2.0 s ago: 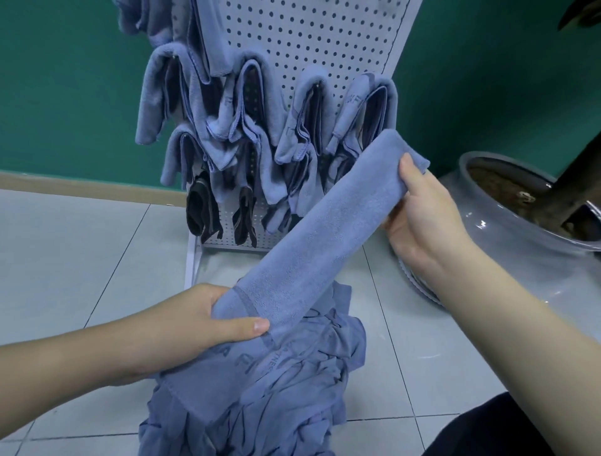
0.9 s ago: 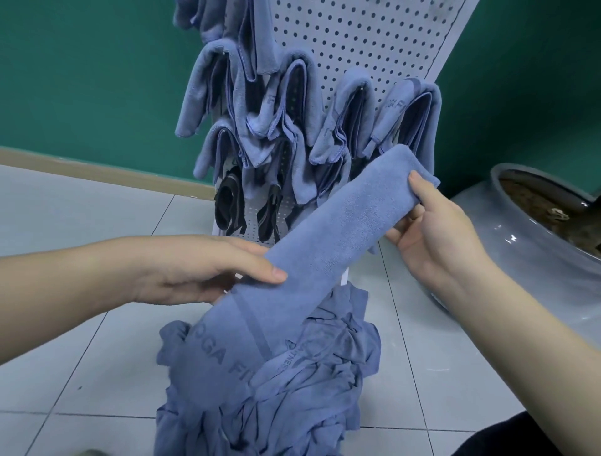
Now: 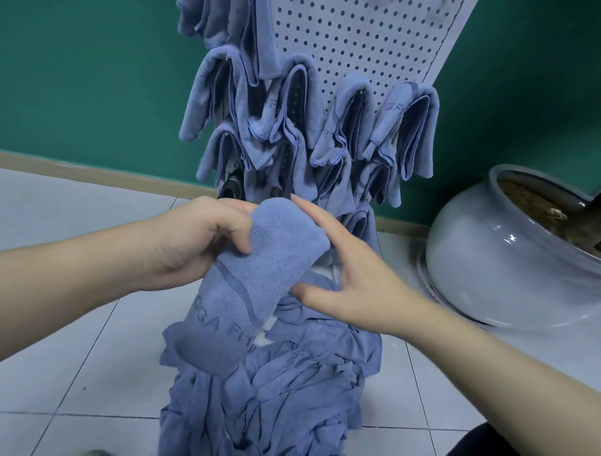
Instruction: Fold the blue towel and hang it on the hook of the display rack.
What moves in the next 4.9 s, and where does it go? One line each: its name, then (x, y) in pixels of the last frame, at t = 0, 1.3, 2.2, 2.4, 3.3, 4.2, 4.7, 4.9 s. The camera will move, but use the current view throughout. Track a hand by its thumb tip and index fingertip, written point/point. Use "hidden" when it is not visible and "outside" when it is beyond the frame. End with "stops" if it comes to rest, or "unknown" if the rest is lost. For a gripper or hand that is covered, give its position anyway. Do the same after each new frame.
blue towel: (268, 259) (312, 219) outside outside outside (310, 59) stops
left hand: (238, 263)/(286, 256) (308, 189)/(295, 178) outside outside (306, 20)/(307, 25) (248, 259)/(241, 238) (261, 358)/(264, 337) (263, 348)/(267, 331)
right hand: (290, 281)/(292, 202) (328, 187)/(312, 191) outside outside (332, 8)/(327, 16) (316, 270)/(320, 259) (295, 409)/(296, 367) (303, 388)/(305, 391)

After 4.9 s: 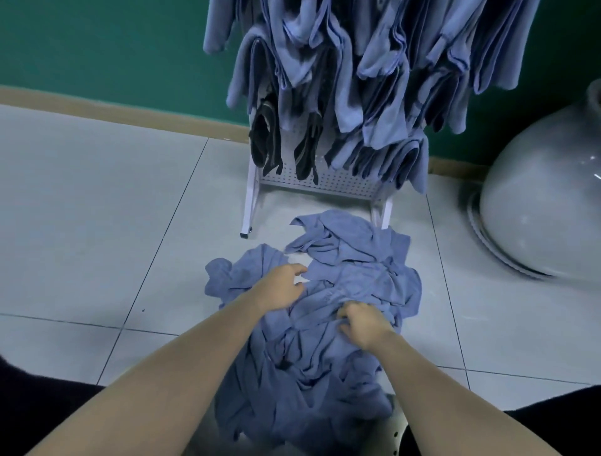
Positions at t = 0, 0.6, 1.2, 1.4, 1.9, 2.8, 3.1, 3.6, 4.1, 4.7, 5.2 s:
blue towel: (324, 303) (344, 245) (349, 198) (333, 197) (326, 215) (329, 193) (320, 214) (325, 179) (318, 178) (307, 178) (314, 174)
left hand: (301, 284)/(304, 269) (332, 228)/(324, 232) (337, 147)/(281, 124) (290, 156)/(251, 157) (246, 139)/(234, 144) (317, 145)/(328, 143) (294, 115)/(308, 123) (263, 104)/(277, 113) (248, 97)/(259, 109) (241, 96)/(249, 112) (229, 92)/(240, 101)
right hand: (340, 322)/(342, 326) (366, 203)/(360, 214) (369, 207)/(426, 186) (370, 194)/(379, 210) (344, 247)/(320, 240) (347, 179)/(325, 143) (363, 164)/(348, 162) (413, 136)/(408, 148) (434, 120)/(426, 126) (414, 144)/(404, 129) (432, 116)/(424, 114)

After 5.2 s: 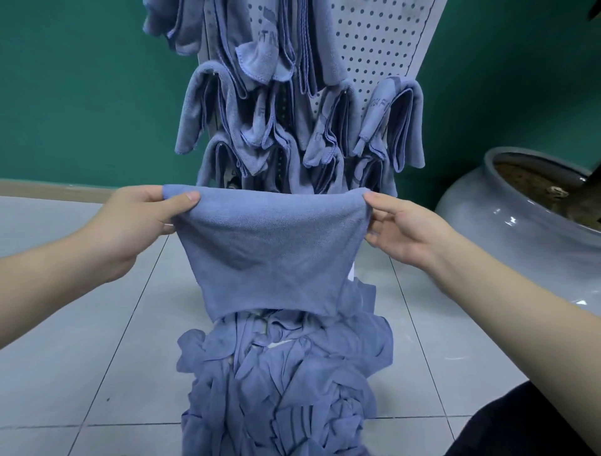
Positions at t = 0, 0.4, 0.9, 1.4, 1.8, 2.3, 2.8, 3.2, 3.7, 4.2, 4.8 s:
blue towel: (272, 249) (278, 243) (281, 234) (273, 266) (280, 269) (273, 317) (291, 284) (293, 279) (307, 268) (298, 261) (282, 267)
left hand: (196, 193)/(205, 199) (199, 194)/(209, 198) (190, 188)/(164, 179) (195, 212)/(188, 220) (235, 217)/(228, 229) (286, 245)/(279, 254) (261, 268)/(315, 229) (286, 257)/(281, 233) (278, 264)/(268, 274) (263, 208)/(245, 219) (268, 202)/(261, 197)
right hand: (361, 198)/(355, 195) (373, 190)/(369, 191) (382, 175)/(378, 178) (354, 218)/(351, 219) (337, 214)/(336, 217) (290, 243)/(285, 249) (305, 224)/(297, 232) (324, 205)/(314, 215) (343, 191)/(329, 207) (343, 185)/(338, 200) (311, 206)/(290, 211)

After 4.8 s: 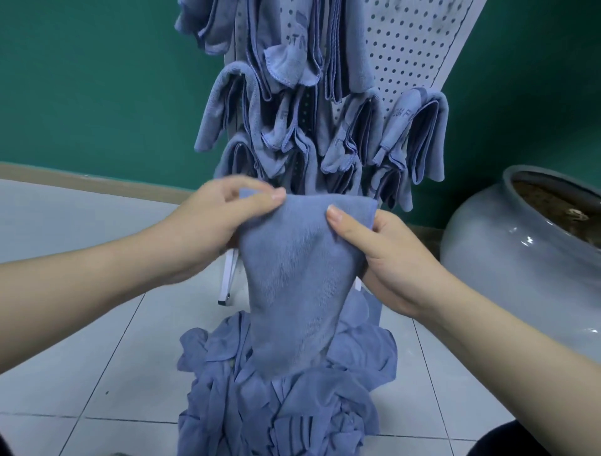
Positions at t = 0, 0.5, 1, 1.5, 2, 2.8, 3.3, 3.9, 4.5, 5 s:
blue towel: (299, 273) (305, 270) (275, 277) (300, 284) (291, 296) (349, 226) (375, 211) (315, 279) (276, 272) (269, 253)
left hand: (290, 206)/(282, 200) (301, 213)/(297, 208) (287, 223)/(263, 221) (285, 254)/(310, 233) (315, 236)/(285, 222) (325, 319)/(320, 310) (308, 340)/(304, 284) (317, 268)/(317, 268) (290, 260)/(301, 263) (282, 216)/(298, 224)
right hand: (334, 213)/(309, 216) (338, 204)/(324, 215) (316, 218)/(308, 243) (324, 212)/(324, 239) (303, 220)/(300, 245) (414, 119)/(378, 125) (440, 132)/(411, 131) (406, 191)/(392, 197) (370, 220)/(366, 227) (300, 263)/(314, 183)

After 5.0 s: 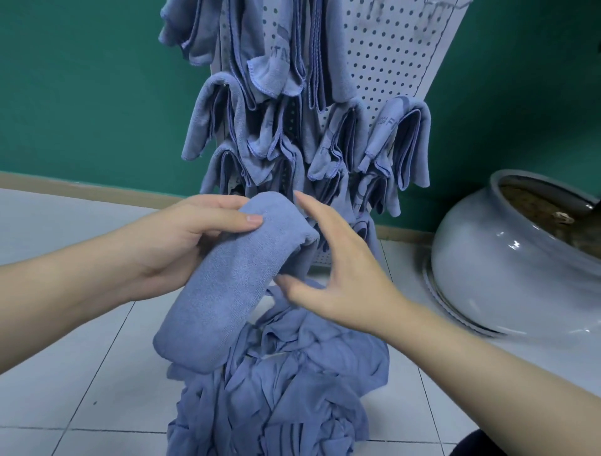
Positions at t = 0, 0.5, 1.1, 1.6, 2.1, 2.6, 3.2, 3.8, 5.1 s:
blue towel: (249, 263) (274, 261) (339, 380) hidden hidden outside outside outside (333, 140)
left hand: (259, 228)/(278, 234) (273, 236)/(274, 228) (324, 282)/(327, 243) (329, 168)/(319, 194) outside outside (367, 41)/(381, 45) (344, 116)/(343, 86) (291, 391)/(286, 356)
right hand: (280, 272)/(294, 193) (320, 248)/(302, 204) (331, 244)/(338, 237) (365, 171)/(357, 154) outside outside (381, 42)/(381, 57) (378, 100)/(369, 104) (314, 362)/(312, 370)

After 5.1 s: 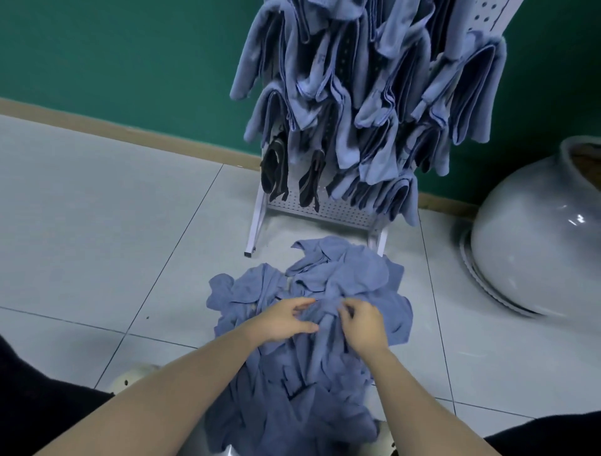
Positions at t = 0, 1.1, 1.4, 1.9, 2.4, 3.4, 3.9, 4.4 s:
blue towel: (327, 315) (332, 208) (332, 245) (325, 231) (319, 238) (319, 262) (314, 263) (288, 247)
left hand: (318, 328)/(314, 299) (321, 172)/(312, 164) (303, 214)/(278, 206) (306, 210)/(302, 222) (298, 231)/(295, 232) (293, 269)/(309, 258) (313, 268)/(332, 252) (312, 208)/(321, 216)
right hand: (341, 308)/(338, 315) (420, 128)/(413, 150) (399, 158)/(392, 179) (362, 208)/(358, 210) (345, 215)/(345, 216) (340, 251)/(339, 253) (343, 265)/(323, 248) (335, 220)/(343, 227)

